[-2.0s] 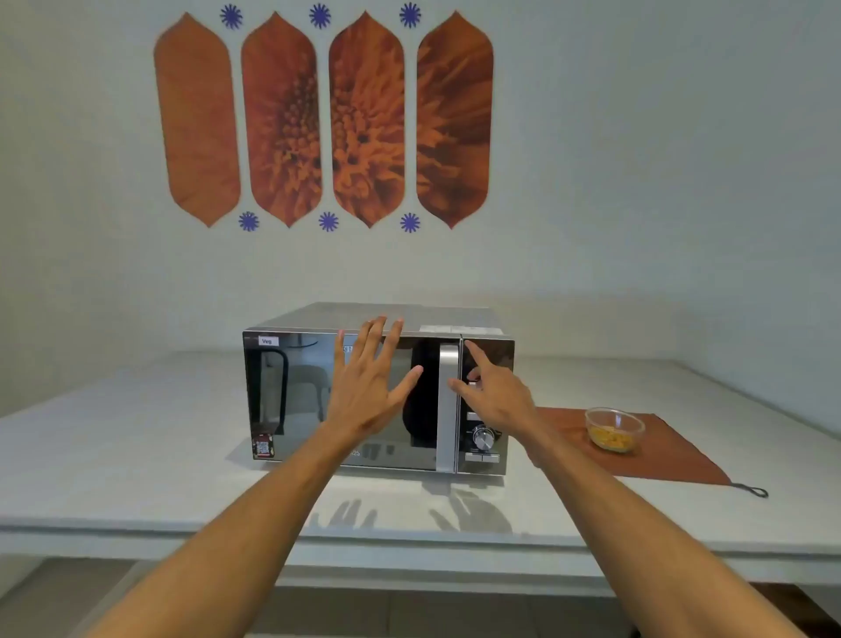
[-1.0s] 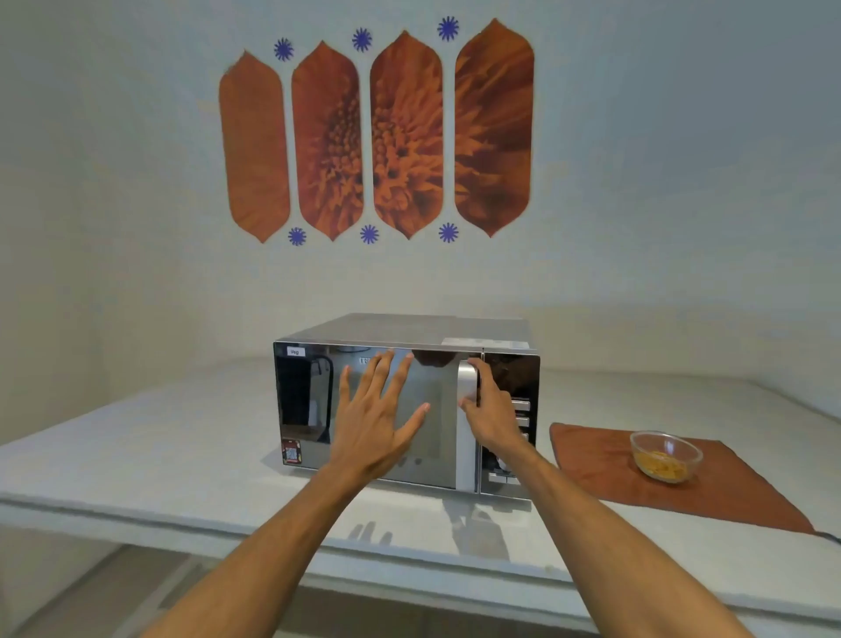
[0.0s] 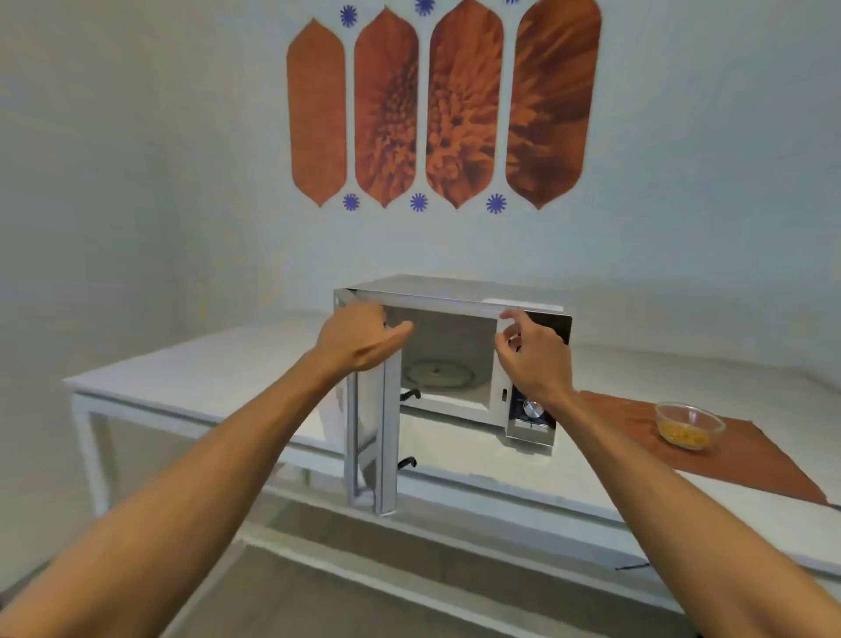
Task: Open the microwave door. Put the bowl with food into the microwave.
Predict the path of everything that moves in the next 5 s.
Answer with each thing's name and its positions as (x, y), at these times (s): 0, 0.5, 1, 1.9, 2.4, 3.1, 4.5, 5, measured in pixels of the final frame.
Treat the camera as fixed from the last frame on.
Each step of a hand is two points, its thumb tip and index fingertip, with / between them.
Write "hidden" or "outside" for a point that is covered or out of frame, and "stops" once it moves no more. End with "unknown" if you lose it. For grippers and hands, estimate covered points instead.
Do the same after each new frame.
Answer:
microwave door with silver handle: (365, 399) (302, 403) (281, 390) stops
glass bowl of yellow food: (687, 426) (687, 426) (687, 426) (687, 426) (687, 426) (687, 426) (632, 417) (497, 398)
left hand: (409, 320)/(376, 340) (312, 336)/(283, 348) (359, 337)/(315, 305) (484, 373)/(464, 327) (614, 404)/(594, 367) (673, 408)/(654, 400) (606, 398)/(612, 400) (468, 387)/(477, 389)
right hand: (498, 330)/(499, 313) (474, 340)/(479, 320) (481, 348)/(486, 327) (541, 378)/(548, 353) (678, 411)/(684, 400) (699, 430)/(722, 415) (616, 427)/(654, 393) (479, 414)/(517, 375)

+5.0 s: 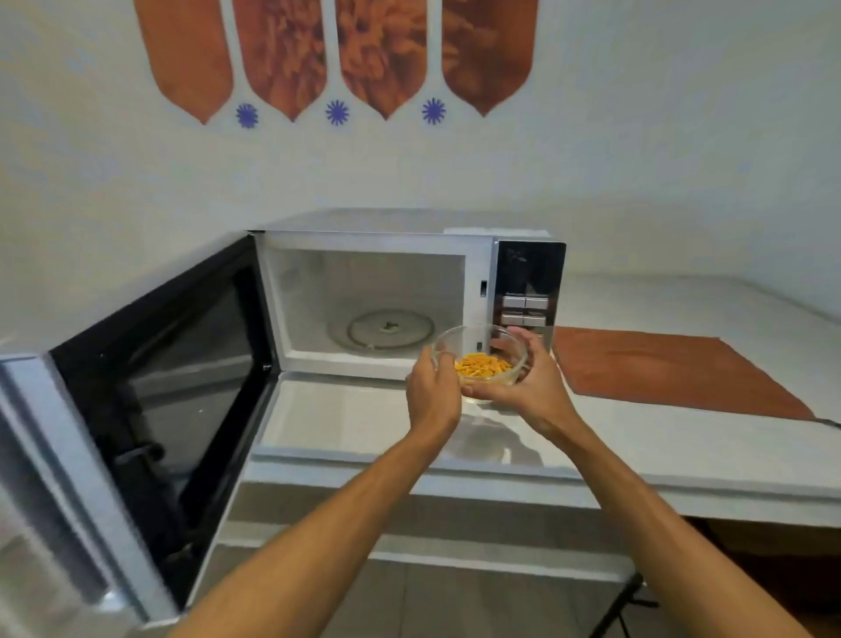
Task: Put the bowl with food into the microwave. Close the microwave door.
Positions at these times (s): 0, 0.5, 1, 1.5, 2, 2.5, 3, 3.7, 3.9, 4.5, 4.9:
microwave door with silver handle: (160, 414) (160, 414) (160, 414) (160, 414) (160, 414) (160, 414) (160, 414) (229, 401) (293, 387) (351, 343) (364, 329)
glass bowl of yellow food: (480, 362) (383, 315) (382, 312) (384, 313) (388, 316) (388, 316) (388, 316) (388, 316) (388, 316) hidden hidden
left hand: (440, 352)/(451, 352) (348, 308)/(362, 314) (358, 298)/(367, 306) (357, 301)/(367, 309) (360, 293)/(348, 295) (376, 314)/(358, 287) (320, 322)/(290, 255) (235, 304)/(211, 308) (300, 272)/(280, 305) (415, 294)/(423, 239) (430, 290)/(438, 230)
right hand: (463, 391)/(502, 328) (371, 333)/(399, 297) (374, 314)/(400, 294) (373, 313)/(403, 296) (373, 314)/(409, 284) (384, 328)/(411, 287) (408, 330)/(442, 256) (445, 303)/(485, 211) (423, 307)/(460, 218) (447, 313)/(459, 242) (469, 295)/(471, 242)

